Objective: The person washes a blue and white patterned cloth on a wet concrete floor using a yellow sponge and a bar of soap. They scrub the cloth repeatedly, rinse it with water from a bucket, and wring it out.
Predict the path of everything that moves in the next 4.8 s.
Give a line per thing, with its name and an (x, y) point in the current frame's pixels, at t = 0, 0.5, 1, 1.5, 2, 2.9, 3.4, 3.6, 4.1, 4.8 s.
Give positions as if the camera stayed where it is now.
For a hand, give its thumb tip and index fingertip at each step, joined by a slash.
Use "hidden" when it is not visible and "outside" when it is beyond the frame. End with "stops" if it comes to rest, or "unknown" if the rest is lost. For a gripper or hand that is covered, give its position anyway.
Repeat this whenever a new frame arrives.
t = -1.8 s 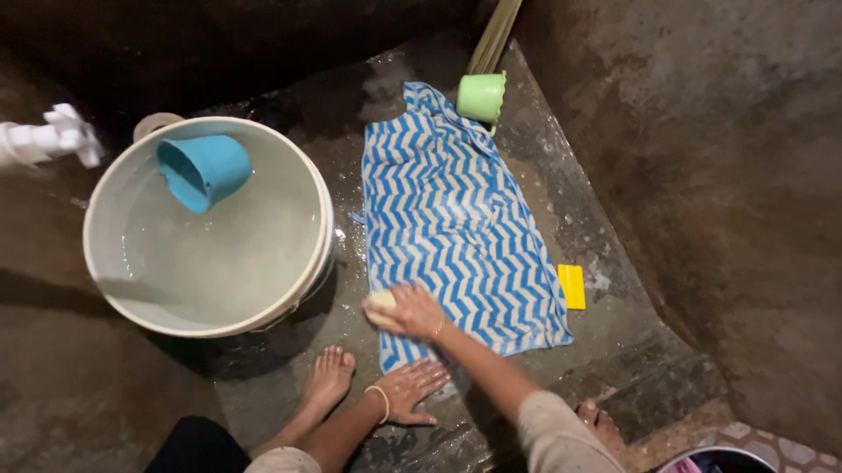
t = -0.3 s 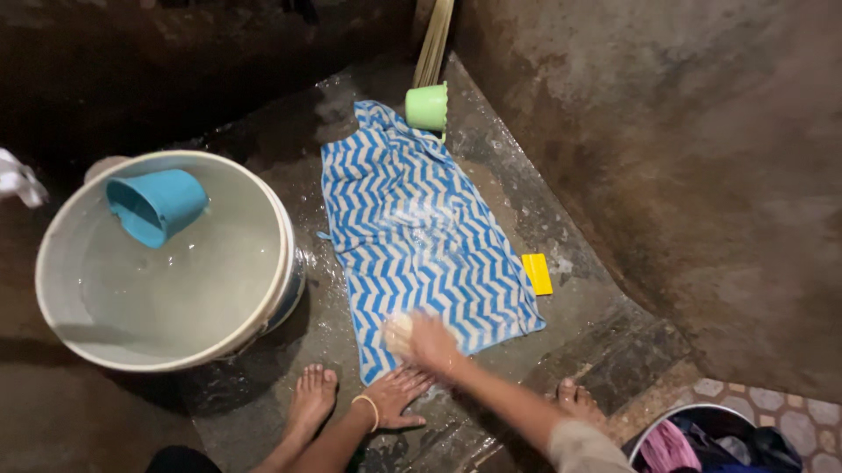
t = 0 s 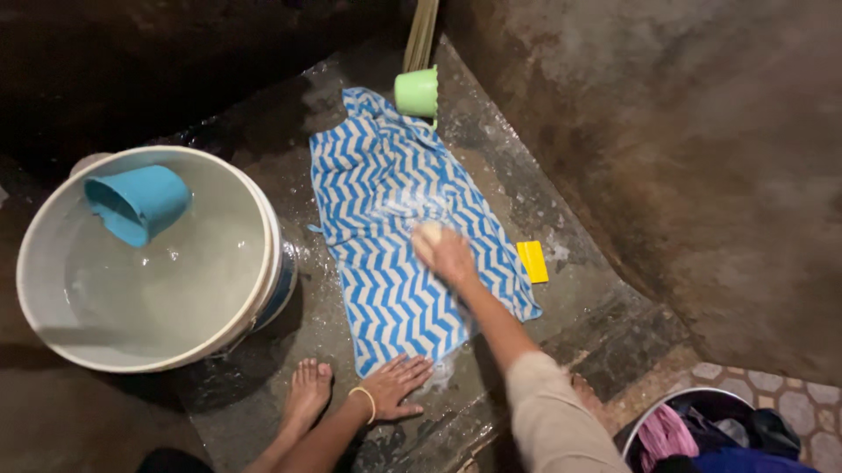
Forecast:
blue and white zigzag cloth: (410, 236) (412, 254) (410, 254) (407, 247) (397, 237) (400, 237) (405, 240) (404, 242) (404, 242) (412, 240)
cream oval scrub brush: (430, 239) (468, 292) (497, 320) (441, 324) (396, 345) (499, 326) (495, 334) (510, 327) (522, 324) (402, 343)
left hand: (425, 412)/(433, 368) (442, 358)/(444, 355) (440, 351)/(443, 348) (407, 355)/(403, 356) (374, 357)/(370, 353) (391, 361)/(374, 358) (391, 360)/(375, 360) (393, 360)/(376, 357) (393, 360)/(376, 359) (385, 357)/(376, 355)
right hand: (419, 257)/(418, 233) (456, 313)/(475, 282) (483, 334)/(513, 307) (425, 340)/(448, 317) (387, 367)/(396, 330) (483, 334)/(497, 332) (476, 345)/(489, 331) (491, 330)/(532, 336) (499, 331)/(526, 329) (401, 360)/(410, 340)

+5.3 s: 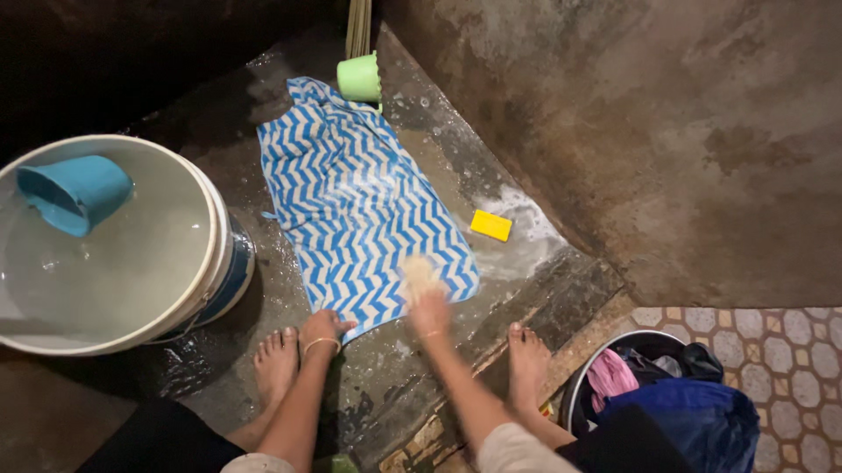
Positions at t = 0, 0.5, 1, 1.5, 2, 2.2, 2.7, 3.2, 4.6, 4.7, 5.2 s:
blue and white zigzag cloth: (362, 213) (356, 213) (359, 211) (355, 209) (365, 212) (360, 213) (362, 216) (353, 220) (339, 265) (341, 262) (357, 260)
cream oval scrub brush: (420, 280) (476, 245) (478, 233) (446, 223) (404, 245) (473, 212) (520, 251) (520, 251) (520, 251) (520, 251) (524, 244)
left hand: (356, 327)/(337, 331) (354, 325)/(335, 329) (353, 321)/(335, 325) (354, 322)/(335, 326) (356, 321)/(339, 325) (357, 321)/(339, 325) (355, 317)/(332, 318) (344, 301)/(327, 291) (362, 303)/(349, 281) (382, 321)/(359, 280) (386, 324)/(362, 277)
right hand: (410, 302)/(413, 286) (453, 258)/(471, 240) (460, 242)/(475, 222) (431, 237)/(445, 221) (393, 260)/(399, 235) (467, 224)/(488, 208) (464, 253)/(474, 238) (459, 254)/(461, 237) (383, 277)/(394, 272) (378, 274)/(390, 267) (492, 233)/(518, 224)

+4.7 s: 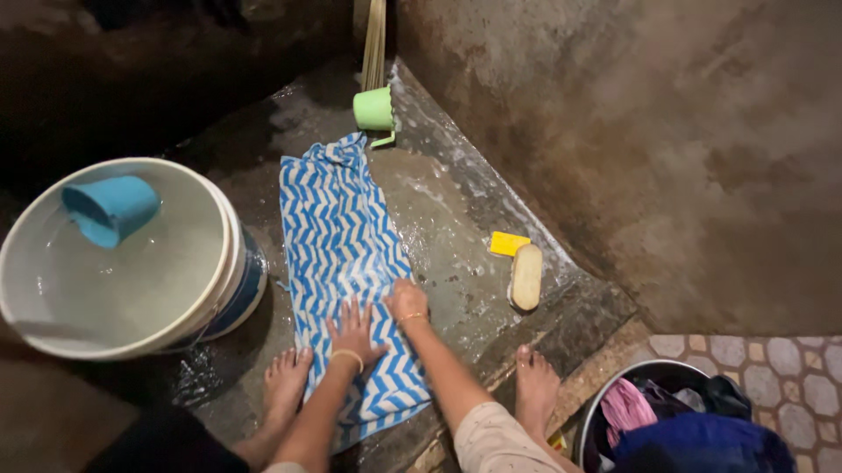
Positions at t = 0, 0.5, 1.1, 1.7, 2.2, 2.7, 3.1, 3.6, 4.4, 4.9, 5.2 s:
blue and white zigzag cloth: (349, 284) (365, 282) (362, 279) (361, 280) (361, 276) (346, 272) (368, 276) (369, 275) (366, 268) (369, 268) (363, 275)
cream oval scrub brush: (526, 276) (528, 269) (425, 290) (424, 256) (423, 246) (408, 249) (390, 331) (375, 318) (347, 277) (346, 296) (339, 227)
left hand: (386, 342)/(365, 302) (391, 346)/(369, 299) (441, 377)/(436, 339) (439, 394)/(444, 354) (440, 390)/(445, 349) (430, 388)/(436, 349) (404, 386)/(405, 361) (404, 385)/(409, 354) stops
right hand: (384, 297)/(396, 290) (496, 258)/(522, 249) (397, 306)/(405, 267) (397, 269)/(399, 239) (395, 257)/(398, 227) (384, 262)/(389, 235) (370, 349)/(354, 324) (360, 338)/(344, 314) (329, 300)/(318, 270) (330, 317)/(319, 289) (323, 234)/(339, 216)

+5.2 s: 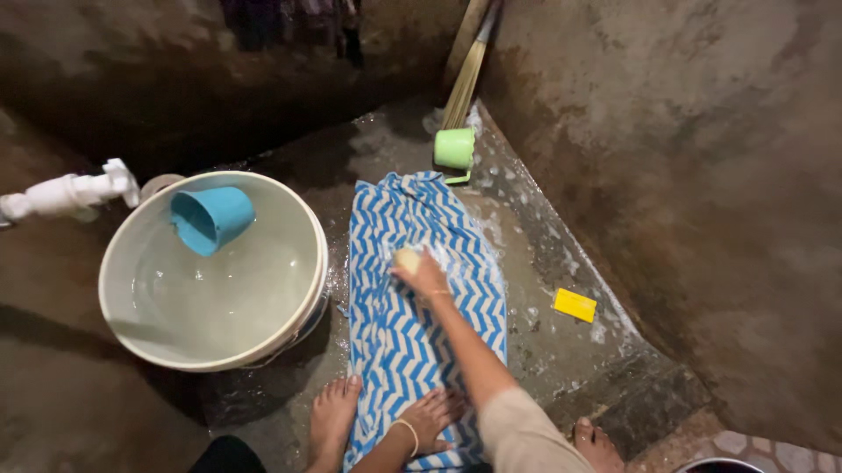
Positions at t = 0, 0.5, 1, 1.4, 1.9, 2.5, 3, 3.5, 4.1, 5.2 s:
blue and white zigzag cloth: (424, 315) (427, 321) (418, 317) (425, 307) (443, 303) (451, 295) (451, 301) (443, 300) (450, 294) (454, 291)
cream oval scrub brush: (412, 264) (486, 296) (474, 308) (497, 305) (493, 286) (418, 351) (419, 276) (408, 259) (390, 257) (398, 248)
left hand: (450, 447)/(458, 405) (479, 412)/(478, 403) (446, 366)/(448, 374) (505, 347)/(497, 358) (520, 390)/(510, 379) (431, 404)/(426, 399) (444, 414)/(442, 369) (439, 415)/(434, 370) (437, 419)/(432, 376) (440, 409)/(435, 368)
right hand: (396, 269)/(412, 252) (469, 297)/(495, 297) (460, 298)/(478, 294) (484, 285)/(480, 290) (480, 297)/(496, 272) (406, 380)/(393, 337) (395, 286)/(396, 257) (383, 271)/(383, 244) (368, 272)/(364, 245) (375, 261)/(376, 234)

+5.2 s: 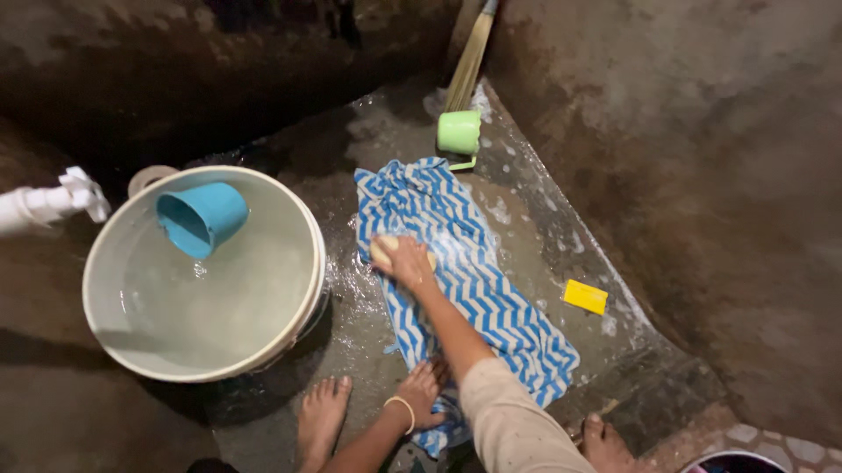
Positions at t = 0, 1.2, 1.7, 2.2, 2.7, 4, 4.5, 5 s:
blue and white zigzag cloth: (455, 297) (425, 315) (427, 322) (424, 320) (430, 322) (429, 323) (436, 316) (438, 310)
cream oval scrub brush: (399, 254) (512, 371) (469, 343) (460, 345) (475, 369) (450, 313) (436, 333) (434, 371)
left hand: (442, 419)/(437, 376) (392, 402)/(371, 393) (473, 407)/(472, 393) (470, 442)/(482, 416) (467, 461)/(487, 409) (471, 450)/(489, 405) (474, 447)/(486, 405) (475, 445)/(483, 415)
right hand: (375, 267)/(375, 239) (498, 360)/(502, 361) (469, 362)/(477, 326) (448, 362)/(459, 322) (458, 389)/(465, 344) (435, 333)/(431, 295) (424, 354)/(418, 319) (425, 389)/(408, 360)

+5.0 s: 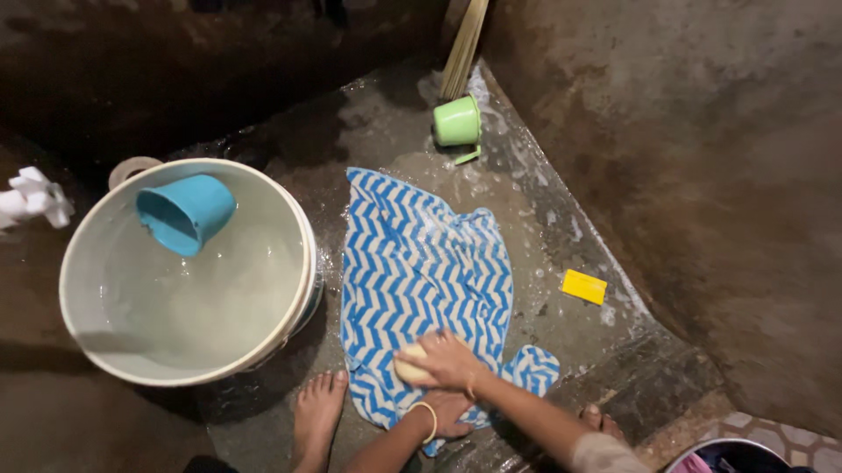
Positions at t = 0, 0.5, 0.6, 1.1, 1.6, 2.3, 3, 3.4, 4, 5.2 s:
blue and white zigzag cloth: (426, 300) (425, 313) (429, 315) (434, 311) (436, 323) (443, 320) (438, 321) stops
cream oval scrub brush: (422, 363) (444, 269) (443, 289) (434, 281) (436, 284) (402, 319) (396, 253) (440, 265) (439, 267) (416, 254)
left hand: (468, 432)/(476, 402) (353, 399)/(402, 356) (352, 355)/(385, 337) (426, 349)/(419, 344) (422, 362)/(418, 347) (448, 422)/(430, 415) (449, 421)/(432, 415) (389, 294)/(387, 307) (376, 297)/(373, 283) (402, 345)/(355, 292)
right hand: (414, 381)/(394, 354) (426, 275)/(441, 243) (426, 301)/(434, 267) (423, 296)/(433, 263) (422, 292)/(443, 261) (394, 342)/(377, 316) (384, 265)/(381, 236) (425, 272)/(439, 243) (422, 276)/(435, 246) (407, 279)/(404, 254)

